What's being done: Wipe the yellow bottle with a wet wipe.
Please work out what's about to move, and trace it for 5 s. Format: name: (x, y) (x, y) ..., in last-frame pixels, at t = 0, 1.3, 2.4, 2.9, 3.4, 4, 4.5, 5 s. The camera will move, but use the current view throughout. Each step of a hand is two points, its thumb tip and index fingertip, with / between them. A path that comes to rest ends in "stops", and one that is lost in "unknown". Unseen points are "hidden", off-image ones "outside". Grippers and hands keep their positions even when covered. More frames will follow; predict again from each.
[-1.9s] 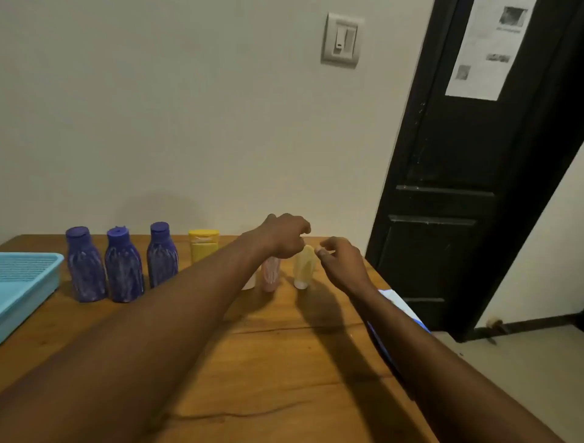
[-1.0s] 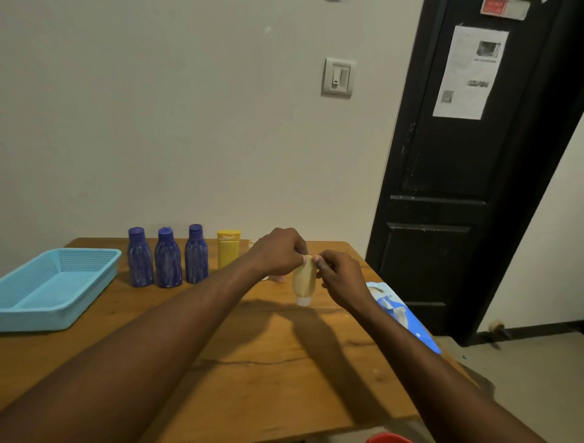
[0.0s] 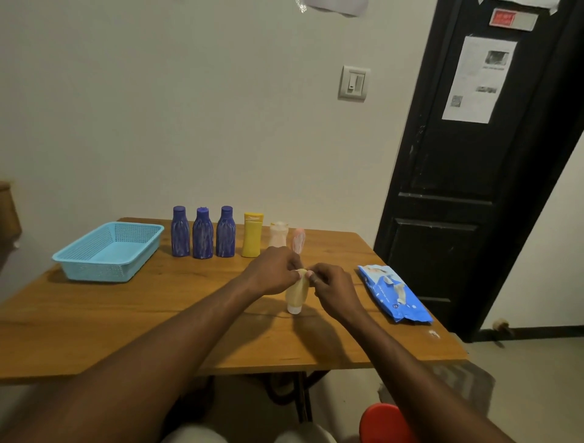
pale yellow squeeze bottle with white cap: (297, 291) (298, 287) (298, 287) (298, 287) (298, 287) (279, 278) (265, 281) (271, 285)
white wet wipe: hidden (403, 288) (412, 270) (380, 266) (312, 274) (279, 279) (266, 282) (283, 286)
left hand: (301, 271)/(302, 266) (400, 290)/(398, 268) (397, 306)/(386, 305) (370, 282)/(372, 273) (284, 295)/(305, 264) (285, 288)/(289, 264) (268, 296)/(272, 270) (270, 297)/(271, 271)
right hand: (309, 273)/(303, 274) (411, 277)/(410, 273) (426, 264)/(422, 266) (383, 261)/(379, 258) (312, 283)/(305, 273) (281, 294)/(287, 272) (274, 282)/(272, 279) (286, 289)/(280, 280)

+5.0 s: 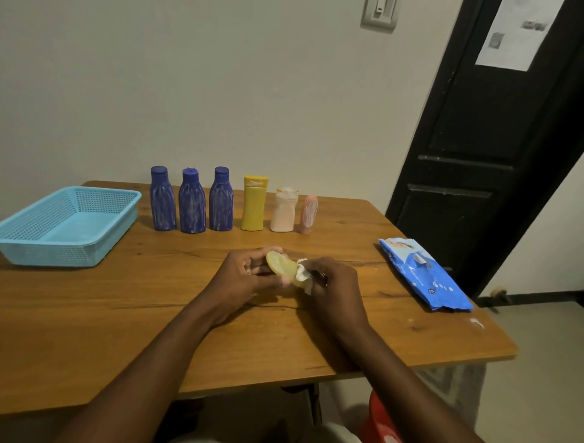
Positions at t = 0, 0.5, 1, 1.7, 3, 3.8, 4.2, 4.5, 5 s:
pale yellow squeeze bottle with white cap: (285, 269) (288, 269) (286, 267) (283, 266) (276, 265) (284, 267) (281, 263) (296, 248) (291, 251)
white wet wipe: (304, 274) (307, 280) (307, 283) (300, 276) (269, 258) (300, 273) (295, 279) (308, 267) (313, 263)
left hand: (286, 285)/(285, 251) (287, 285)/(287, 253) (286, 277)/(285, 251) (286, 278)/(285, 252) (280, 279)/(287, 259) (287, 275)/(284, 249) (285, 258)/(283, 246) (294, 278)/(297, 261) (288, 273)/(290, 256)
right hand: (305, 275)/(296, 264) (313, 288)/(304, 272) (304, 299)/(300, 275) (301, 294)/(295, 277) (278, 266)/(262, 252) (306, 286)/(295, 266) (286, 286)/(286, 265) (301, 272)/(299, 266) (315, 265)/(315, 255)

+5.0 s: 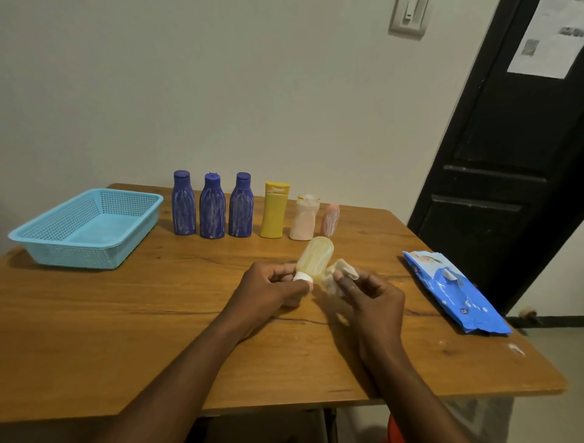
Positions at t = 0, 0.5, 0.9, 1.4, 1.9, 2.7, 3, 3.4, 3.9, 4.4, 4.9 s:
pale yellow squeeze bottle with white cap: (314, 261) (312, 274) (309, 284) (312, 283) (313, 284) (318, 286) (316, 288) stops
white wet wipe: (339, 276) (306, 278) (316, 277) (318, 270) (321, 262) (321, 267) (326, 279) (324, 285) (311, 279) (311, 272) (308, 270)
left hand: (311, 285)/(313, 267) (310, 280)/(311, 286) (313, 288)/(309, 283) (313, 296)/(309, 279) (311, 299)/(310, 278) (312, 304)/(308, 273) (306, 303)/(316, 276) (314, 308)/(311, 280) (308, 307)/(306, 284) (307, 301)/(312, 283) (306, 300)/(314, 287)
right hand: (339, 278)/(339, 267) (317, 289)/(306, 277) (326, 284)/(314, 271) (322, 282)/(312, 268) (318, 281)/(310, 263) (328, 277)/(320, 261) (325, 289)/(317, 275) (323, 303)/(315, 291) (309, 297)/(304, 281) (317, 289)/(305, 276) (311, 286)/(302, 273)

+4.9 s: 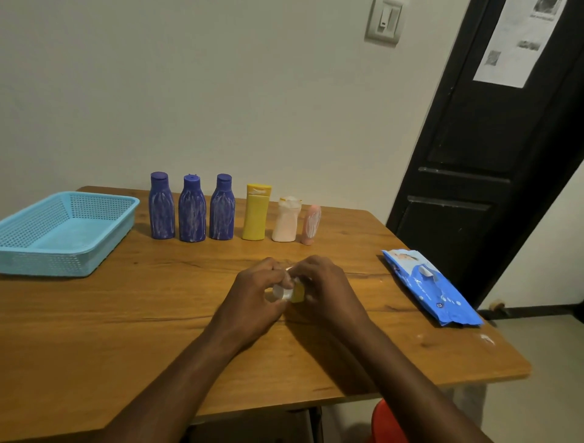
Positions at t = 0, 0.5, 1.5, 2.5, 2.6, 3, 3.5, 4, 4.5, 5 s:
pale yellow squeeze bottle with white cap: (297, 291) (297, 279) (297, 251) (264, 251) (263, 251) (262, 252) (264, 251) (269, 249) (274, 250) (288, 259)
white wet wipe: (291, 271) (319, 283) (308, 266) (293, 270) (287, 266) (288, 269) (291, 268) (292, 279) (301, 277) (296, 250)
left hand: (290, 301)/(297, 287) (287, 290)/(284, 267) (276, 265)/(278, 264) (283, 263)/(281, 262) (281, 260)/(280, 261) (282, 260)/(280, 261) (282, 262)/(280, 263) (289, 268)/(285, 263) (295, 275)/(290, 264) (302, 290)/(301, 275)
right hand: (295, 287)/(285, 274) (324, 282)/(316, 269) (308, 265)/(308, 253) (300, 272)/(299, 257) (294, 272)/(292, 257) (295, 275)/(291, 262) (296, 277)/(289, 257) (303, 273)/(289, 266) (307, 278)/(302, 261) (303, 260)/(293, 241)

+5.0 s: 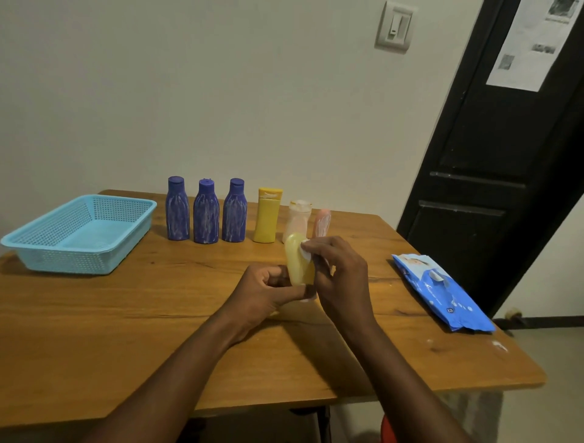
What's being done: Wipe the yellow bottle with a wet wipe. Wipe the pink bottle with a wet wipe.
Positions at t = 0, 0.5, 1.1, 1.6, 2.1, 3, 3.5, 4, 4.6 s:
pale yellow squeeze bottle with white cap: (298, 260) (307, 268) (297, 265) (245, 251) (155, 254) (136, 272) stops
white wet wipe: (306, 252) (312, 261) (312, 308) (273, 301) (186, 307) (170, 317) (241, 282) (334, 257) (336, 253)
left hand: (311, 291)/(311, 276) (313, 297)/(315, 285) (308, 289)/(301, 272) (259, 274)/(246, 252) (162, 286)/(145, 250) (144, 304)/(121, 264) (193, 230)/(176, 208) (310, 239)/(307, 229) (327, 247)/(319, 241)
right hand: (313, 262)/(303, 243) (318, 272)/(311, 259) (312, 292)/(304, 281) (272, 284)/(258, 264) (183, 294)/(166, 274) (159, 303)/(150, 289) (235, 269)/(235, 255) (337, 244)/(335, 242) (345, 249)/(342, 235)

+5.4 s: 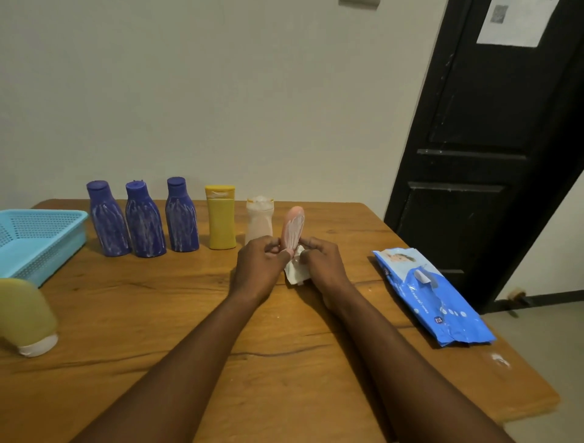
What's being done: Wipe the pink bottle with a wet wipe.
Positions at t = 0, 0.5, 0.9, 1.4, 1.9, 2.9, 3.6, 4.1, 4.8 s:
small pink bottle: (292, 232) (264, 270) (234, 324) (233, 316) (228, 320) (233, 322) (224, 327) (235, 320) (220, 319)
white wet wipe: (297, 268) (271, 314) (254, 329) (234, 317) (232, 311) (248, 296) (226, 314) (257, 298) (228, 310)
left hand: (291, 250)/(289, 244) (246, 291)/(257, 277) (217, 311)/(231, 312) (225, 326)/(227, 300) (226, 324)/(231, 309) (231, 338)/(225, 299) (232, 341)/(231, 313) (223, 322)/(222, 294) (230, 330)/(224, 305)
right hand: (305, 258)/(288, 239) (280, 303)/(276, 279) (255, 311)/(249, 302) (238, 331)/(223, 316) (239, 323)/(224, 311) (248, 300)/(246, 290) (230, 329)/(217, 321) (265, 307)/(256, 293) (241, 324)/(219, 310)

